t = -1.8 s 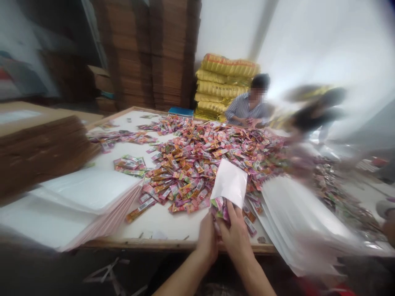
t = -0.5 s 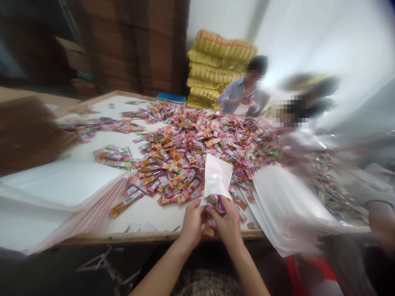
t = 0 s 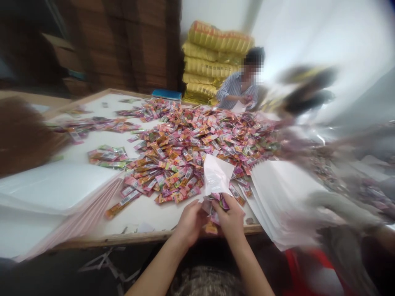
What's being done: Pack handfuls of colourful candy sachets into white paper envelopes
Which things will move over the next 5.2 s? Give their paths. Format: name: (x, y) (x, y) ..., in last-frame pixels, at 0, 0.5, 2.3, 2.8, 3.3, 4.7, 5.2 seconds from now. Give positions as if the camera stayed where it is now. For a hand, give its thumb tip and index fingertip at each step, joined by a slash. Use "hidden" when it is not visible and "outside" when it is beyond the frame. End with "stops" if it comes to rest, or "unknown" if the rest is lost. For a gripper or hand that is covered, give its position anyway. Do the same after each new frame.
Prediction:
white paper envelope: (217, 177) (216, 174) (215, 196) (218, 202) (214, 212) (201, 192) hidden
left hand: (206, 202)/(208, 199) (210, 209)/(208, 196) (223, 202)/(232, 198) (200, 239)/(209, 236) (191, 253)/(202, 254) (193, 200)/(187, 200) unknown
right hand: (214, 202)/(216, 195) (217, 212)/(214, 197) unknown

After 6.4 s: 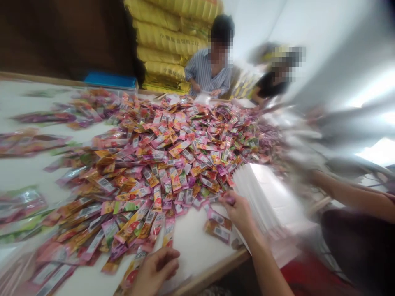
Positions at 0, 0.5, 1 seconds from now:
handful of colourful candy sachets: (229, 200) (202, 187) (175, 201)
right hand: (224, 197)/(225, 199) (195, 186)/(196, 187) (176, 189)/(177, 187)

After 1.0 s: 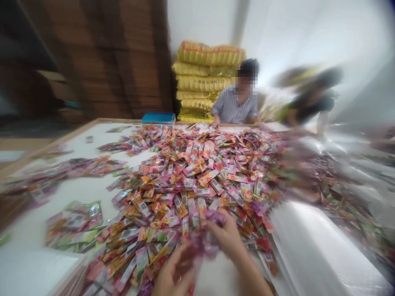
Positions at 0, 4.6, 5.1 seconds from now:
handful of colourful candy sachets: (205, 237) outside outside
left hand: (198, 267)/(194, 238) (207, 292)/(205, 277) unknown
right hand: (206, 222)/(206, 220) (198, 255)/(206, 239) unknown

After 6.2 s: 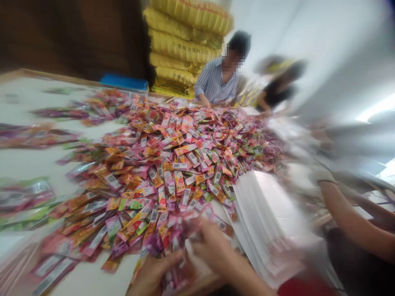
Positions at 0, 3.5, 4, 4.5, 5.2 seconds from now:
handful of colourful candy sachets: (175, 255) (173, 267) (194, 259) (213, 252) (192, 238)
white paper envelope: hidden outside outside outside (147, 217)
left hand: (183, 250)/(182, 234) (189, 269)/(182, 247) unknown
right hand: (201, 240)/(195, 229) outside/(173, 255) unknown

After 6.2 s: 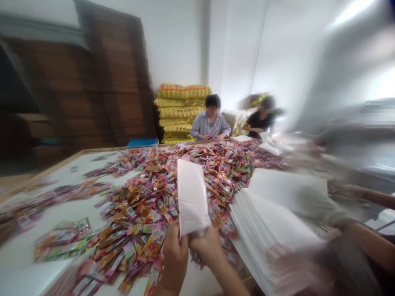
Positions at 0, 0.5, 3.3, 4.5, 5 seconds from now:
handful of colourful candy sachets: (197, 249) (197, 259) hidden hidden hidden
white paper envelope: (193, 197) (192, 221) (221, 294) hidden hidden
left hand: (184, 233)/(184, 226) (197, 257)/(191, 235) outside unknown
right hand: (192, 239)/(194, 236) (202, 243)/(202, 238) outside unknown

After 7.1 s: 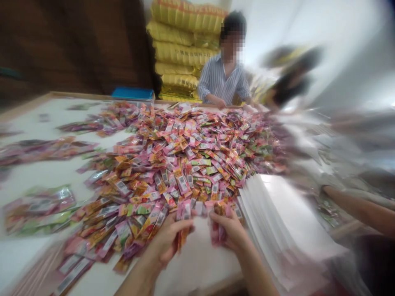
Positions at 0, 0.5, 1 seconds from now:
handful of colourful candy sachets: (183, 222) (180, 243) (188, 242)
few pink and orange candy sachets: (218, 224) (210, 215) hidden
left hand: (193, 220)/(192, 214) (184, 229)/(187, 229) (197, 241)/(197, 235)
right hand: (213, 214)/(216, 211) (203, 214)/(202, 213) (211, 195)/(214, 198)

